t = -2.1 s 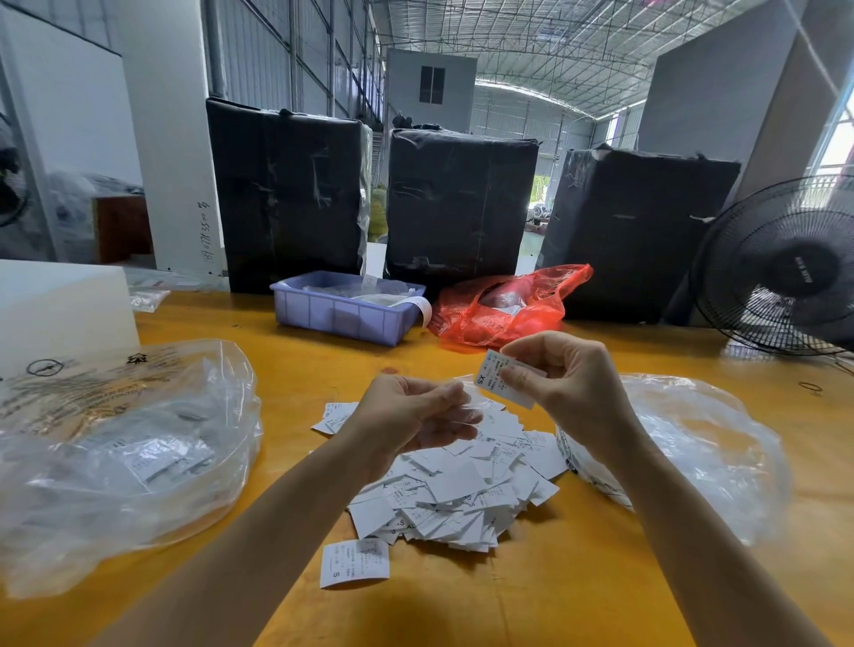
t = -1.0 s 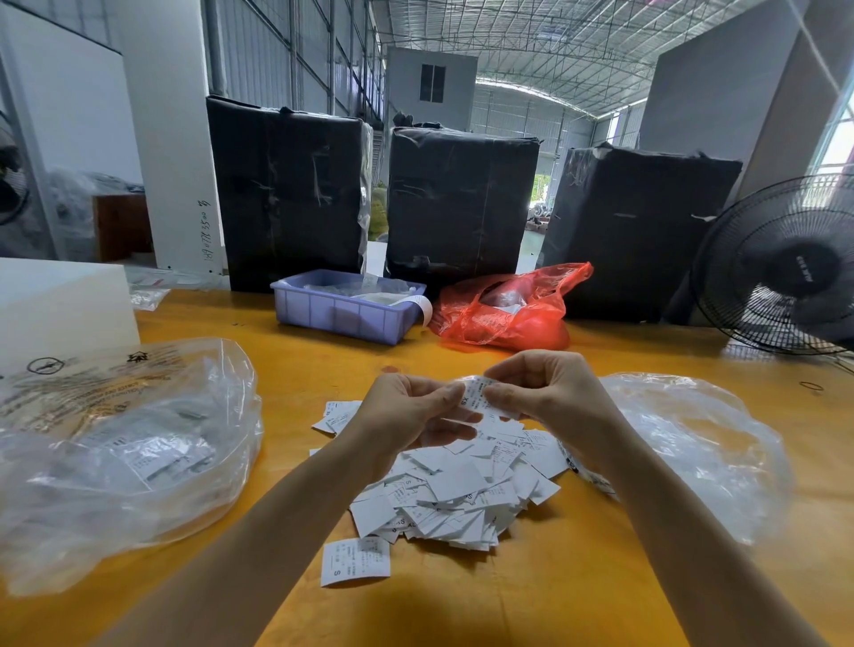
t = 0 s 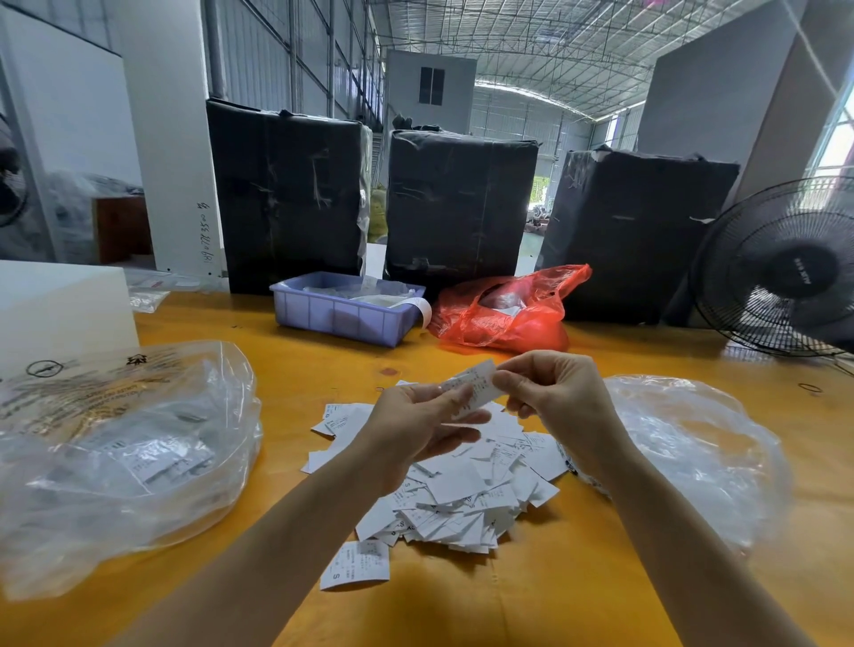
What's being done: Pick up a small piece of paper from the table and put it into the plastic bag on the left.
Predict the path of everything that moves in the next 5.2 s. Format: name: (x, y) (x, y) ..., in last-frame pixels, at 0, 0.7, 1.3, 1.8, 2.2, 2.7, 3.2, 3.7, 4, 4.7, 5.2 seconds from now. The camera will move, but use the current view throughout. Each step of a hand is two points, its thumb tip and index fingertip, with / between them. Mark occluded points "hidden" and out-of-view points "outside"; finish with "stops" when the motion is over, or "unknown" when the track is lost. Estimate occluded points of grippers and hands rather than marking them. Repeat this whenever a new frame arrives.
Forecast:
small white printed paper label: (472, 386) (459, 402) (463, 408) (469, 423) (468, 425) (264, 373) hidden hidden hidden hidden hidden
small clear plastic sleeve: (462, 392) (456, 403) (462, 404) (469, 417) (467, 419) (267, 366) hidden hidden hidden hidden hidden
left hand: (474, 382)/(482, 394) (461, 384)/(463, 393) (460, 376)/(473, 395) (463, 370)/(476, 395) (463, 389)/(460, 409) (268, 359)/(259, 364) (211, 355)/(184, 353) (447, 429)/(432, 415) (460, 443)/(450, 428) (461, 374)/(466, 388) (463, 396)/(445, 388)
right hand: (490, 379)/(491, 377) (469, 403)/(465, 368) (471, 391)/(467, 370) (479, 389)/(483, 382) (473, 403)/(479, 413) (503, 389)/(501, 391) (630, 445)/(640, 443) (630, 453)/(630, 441) (629, 443)/(656, 450) (463, 416)/(456, 450) (456, 411)/(454, 411)

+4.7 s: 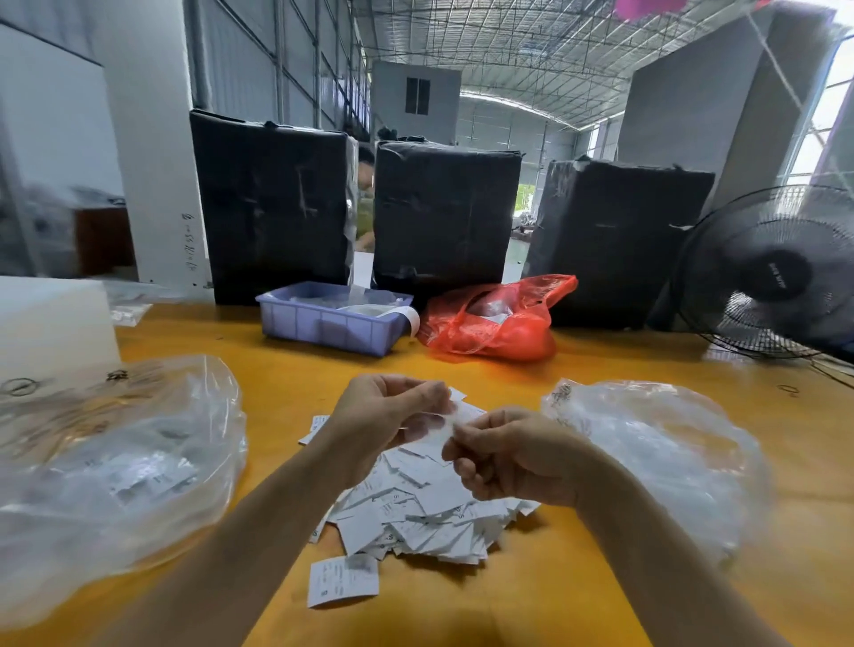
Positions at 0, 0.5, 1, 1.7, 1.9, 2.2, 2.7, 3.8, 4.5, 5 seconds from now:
small white printed paper label: hidden hidden hidden (457, 412) (453, 396) (451, 394) (444, 394) (482, 378) (463, 403) (501, 365)
small clear plastic sleeve: (442, 420) (443, 412) (422, 396) (416, 429) (435, 425) hidden hidden (439, 420) (427, 387) (445, 411)
left hand: (448, 384)/(452, 398) (450, 406)/(432, 398) (420, 399)/(412, 395) (422, 416)/(417, 430) (438, 419)/(448, 432) (436, 405)/(439, 412) (424, 401)/(425, 403) (459, 436)/(433, 402) (429, 387)/(427, 385) (450, 408)/(428, 393)
right hand: (450, 426)/(444, 460) (443, 421)/(441, 422) (424, 515)/(434, 458) (471, 432)/(469, 418) (465, 427)/(461, 415) (472, 404)/(466, 393) (474, 383)/(474, 373) (466, 387)/(467, 376) (452, 415)/(448, 408) (488, 370)/(490, 363)

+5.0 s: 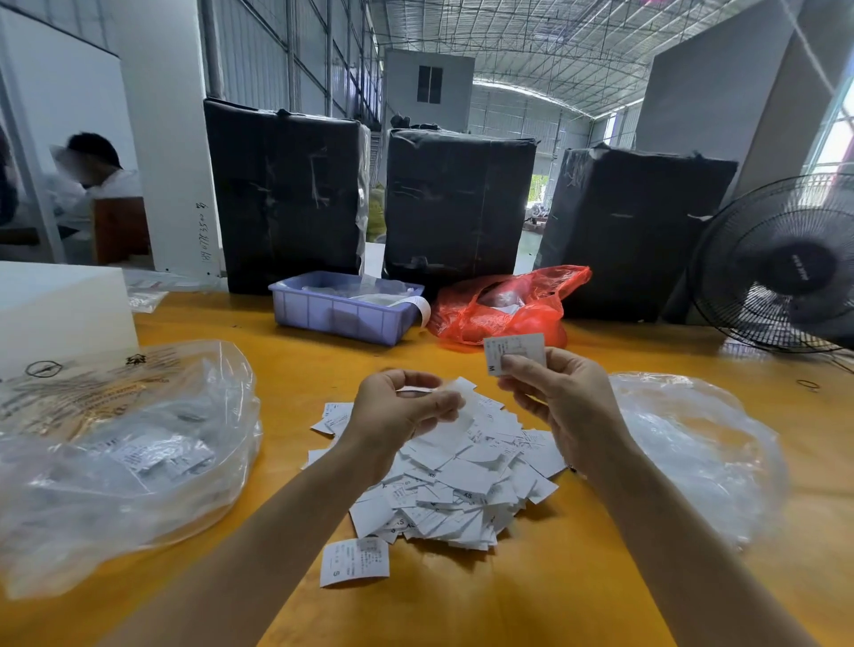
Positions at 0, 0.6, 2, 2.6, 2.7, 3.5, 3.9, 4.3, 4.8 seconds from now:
small white printed paper label: (514, 354) (497, 368) (453, 426) (454, 421) (455, 423) (373, 403) hidden hidden hidden
small clear plastic sleeve: (456, 399) (457, 401) (452, 425) (454, 419) (455, 419) (380, 398) hidden hidden hidden
left hand: (461, 396)/(439, 380) (464, 399)/(442, 383) (459, 400)/(461, 407) (455, 394)/(456, 399) (451, 397)/(449, 399) (390, 379)/(384, 379) (153, 427)/(147, 421) (340, 348)/(337, 346) (459, 443)/(459, 447)
right hand: (501, 359)/(503, 352) (483, 373)/(493, 364) (469, 395)/(464, 395) (460, 406)/(464, 408) (463, 403)/(468, 400) (456, 410)/(454, 396) (472, 413)/(468, 408) unknown

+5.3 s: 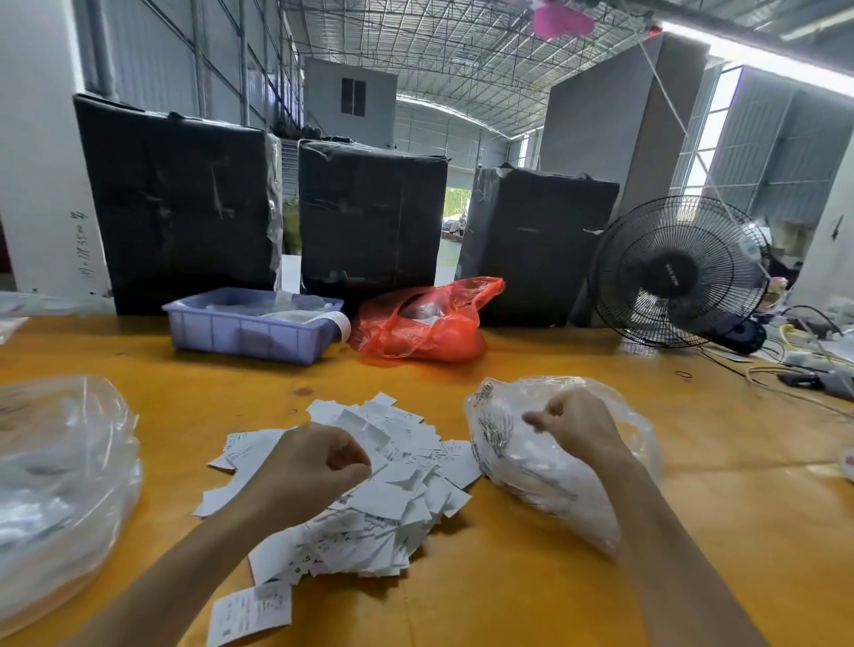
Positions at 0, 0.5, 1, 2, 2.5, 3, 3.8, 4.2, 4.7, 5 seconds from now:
small white printed paper label: hidden hidden hidden hidden hidden hidden (409, 493) (395, 407) (393, 391) (390, 409)
small clear plastic sleeve: hidden (364, 431) (361, 423) (354, 448) (338, 431) (341, 428) (351, 448) (358, 448) (378, 446) (372, 445)
left hand: (371, 466)/(373, 467) (380, 401)/(390, 417) (362, 440)/(355, 429) (368, 476)/(368, 459) (354, 413)/(357, 408) (341, 427)/(334, 424) (350, 448)/(341, 447) (359, 445)/(351, 445) (384, 446)/(380, 451) (376, 446)/(371, 446)
right hand: (519, 415)/(546, 438) (353, 441)/(365, 456) (359, 408)/(358, 447) (347, 448)/(365, 439) (336, 457)/(338, 461) (362, 535)/(372, 484) (405, 477)/(395, 484) (403, 416)/(408, 414) (400, 392)/(407, 395) (396, 408)/(405, 414)

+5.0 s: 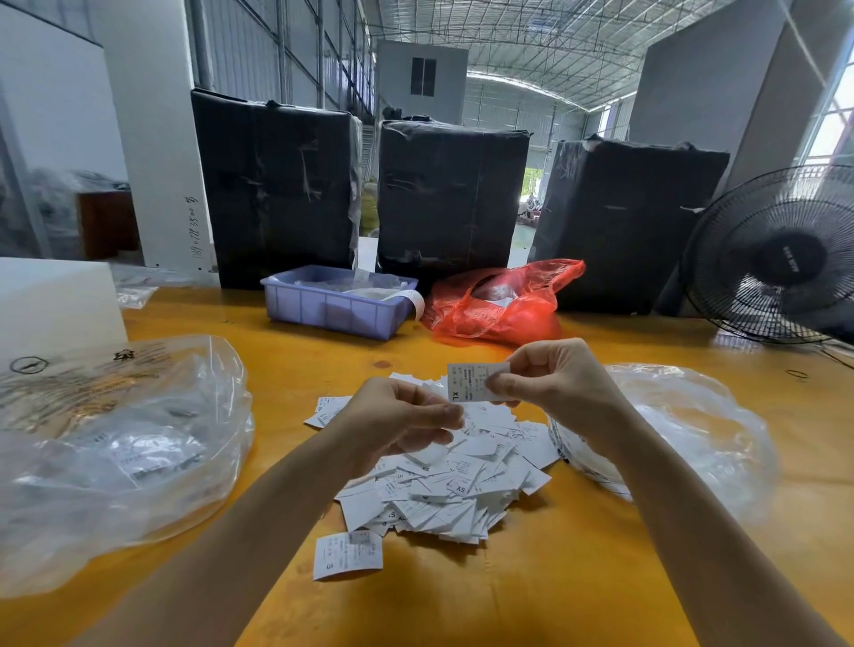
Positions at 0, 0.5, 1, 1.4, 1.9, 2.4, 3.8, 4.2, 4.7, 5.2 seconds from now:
small white printed paper label: (478, 382) (475, 407) (462, 400) (447, 408) (430, 418) (467, 410) hidden hidden hidden hidden
small clear plastic sleeve: (460, 415) (461, 415) (457, 406) (445, 409) (431, 414) (468, 405) hidden hidden hidden hidden
left hand: (465, 416)/(458, 417) (467, 419)/(459, 421) (466, 402)/(470, 416) (455, 384)/(464, 409) (444, 367)/(464, 382) (467, 401)/(466, 409) (349, 361)/(340, 361) (462, 458)/(454, 463) (458, 451)/(454, 454) (459, 448)/(455, 447)
right hand: (484, 382)/(493, 388) (481, 409)/(489, 412) (472, 390)/(477, 380) (458, 391)/(462, 385) (441, 395)/(441, 392) (475, 377)/(485, 370) (617, 453)/(621, 453) (641, 430)/(652, 447) (662, 403)/(665, 424) (639, 461)/(649, 456)

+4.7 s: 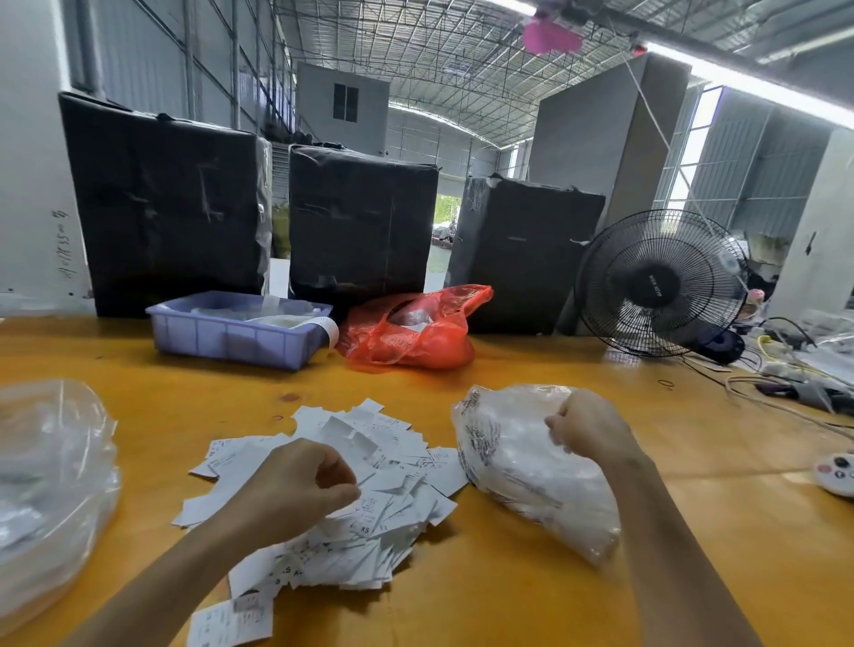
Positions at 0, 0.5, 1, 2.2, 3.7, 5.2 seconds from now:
small white printed paper label: hidden hidden hidden hidden (349, 465) (400, 436)
small clear plastic sleeve: hidden hidden hidden (340, 445) (298, 421) (363, 455)
left hand: (361, 489)/(357, 493) (363, 486)/(358, 485) (366, 473)/(359, 459) (334, 461)/(335, 442) (300, 422)/(297, 430) (367, 453)/(364, 457)
right hand: (555, 421)/(558, 441) (538, 477)/(545, 472) (535, 406)/(541, 430) (341, 453)/(348, 453) (369, 435)/(365, 454) (376, 413)/(376, 422)

